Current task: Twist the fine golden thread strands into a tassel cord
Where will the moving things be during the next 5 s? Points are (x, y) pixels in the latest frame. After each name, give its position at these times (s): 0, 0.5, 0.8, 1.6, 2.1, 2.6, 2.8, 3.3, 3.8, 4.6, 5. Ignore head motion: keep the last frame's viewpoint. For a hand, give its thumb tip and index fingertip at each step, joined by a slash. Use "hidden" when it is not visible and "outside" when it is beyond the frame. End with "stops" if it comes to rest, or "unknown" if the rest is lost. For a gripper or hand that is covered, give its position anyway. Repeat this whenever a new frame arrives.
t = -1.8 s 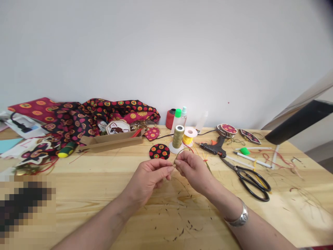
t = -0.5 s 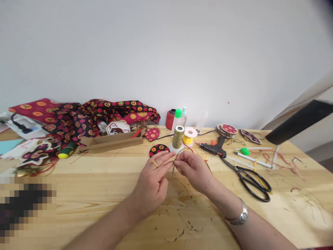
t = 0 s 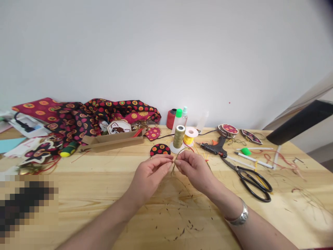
left hand: (170, 164)/(175, 164) (173, 168)/(177, 166) (172, 167)/(176, 167) (172, 168)/(174, 172) (175, 172)/(175, 177) (171, 171)/(176, 173) (170, 170)/(176, 173) (170, 171)/(176, 175) (169, 164)/(169, 174) (174, 167)/(176, 168) (173, 168)/(175, 172)

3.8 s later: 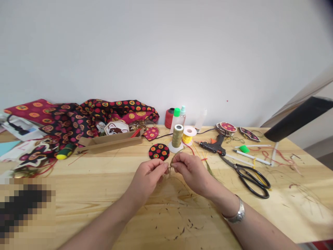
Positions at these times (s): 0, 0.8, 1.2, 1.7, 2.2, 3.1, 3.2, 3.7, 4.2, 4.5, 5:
left hand: (168, 163)/(168, 173) (172, 167)/(175, 168) (171, 168)/(174, 171) (170, 167)/(171, 172) (170, 168)/(171, 170) (171, 170)/(173, 171) (171, 170)/(173, 171) (168, 164)/(168, 165) (167, 160)/(167, 160) stops
right hand: (176, 164)/(175, 169) (176, 162)/(176, 169) (176, 162)/(175, 169) (175, 164)/(176, 171) (173, 164)/(175, 169) (173, 165)/(175, 169) (173, 165)/(175, 169) (174, 159)/(170, 167) (174, 163)/(173, 170) (171, 173)/(167, 174) (172, 178)/(168, 178)

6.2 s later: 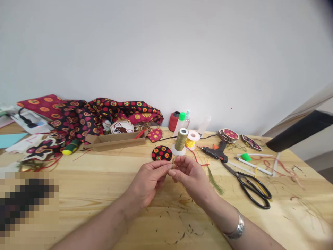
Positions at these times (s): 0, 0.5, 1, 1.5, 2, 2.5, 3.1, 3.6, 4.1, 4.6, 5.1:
left hand: (173, 165)/(175, 165) (174, 165)/(175, 166) (172, 165)/(172, 166) (174, 167)/(174, 168) (175, 168)/(175, 172) (173, 165)/(173, 175) (176, 170)/(177, 173) (174, 169)/(175, 172) (173, 167)/(175, 170) (173, 167)/(173, 174) (174, 169)/(174, 175)
right hand: (170, 172)/(175, 162) (173, 170)/(175, 160) (176, 166)/(176, 158) (175, 166)/(171, 166) (176, 166)/(178, 170) (178, 165)/(180, 171) (177, 165)/(180, 172) (177, 163)/(176, 171) (173, 171)/(173, 169) (176, 164)/(173, 172) (176, 167)/(177, 171)

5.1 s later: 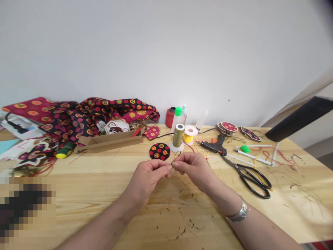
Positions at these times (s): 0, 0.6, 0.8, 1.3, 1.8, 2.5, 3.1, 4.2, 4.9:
left hand: (172, 166)/(172, 172) (172, 163)/(174, 167) (171, 162)/(172, 161) (171, 164)/(172, 166) (174, 167)/(174, 171) (169, 170)/(175, 171) (168, 172)/(177, 169) (169, 167)/(172, 169) (169, 165)/(171, 168)

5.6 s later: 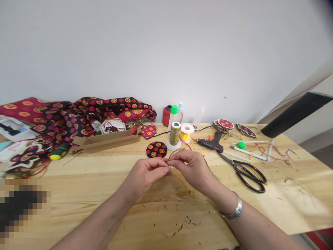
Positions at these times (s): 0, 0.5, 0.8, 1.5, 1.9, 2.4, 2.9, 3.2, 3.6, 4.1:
left hand: (169, 168)/(171, 175) (167, 169)/(173, 171) (166, 169)/(173, 169) (165, 170)/(173, 167) (163, 162)/(164, 153) (168, 166)/(171, 156) (167, 166)/(169, 164) (168, 166)/(169, 166) stops

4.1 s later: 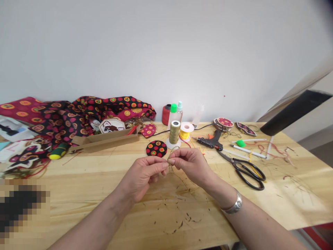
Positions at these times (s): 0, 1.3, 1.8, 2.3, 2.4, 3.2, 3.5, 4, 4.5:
left hand: (168, 163)/(169, 166) (163, 158)/(164, 160) (163, 158)/(164, 161) (163, 158)/(162, 162) (163, 158)/(162, 162) (165, 160)/(165, 161) (165, 159)/(165, 161) (166, 160)/(165, 162) (167, 161)/(167, 163)
right hand: (169, 160)/(171, 164) (170, 162)/(167, 165) (170, 169)/(167, 169) (165, 179)/(161, 176) (164, 179)/(162, 178) (168, 161)/(164, 160) (170, 159)/(164, 156) (169, 163)/(164, 154) (169, 158)/(164, 164)

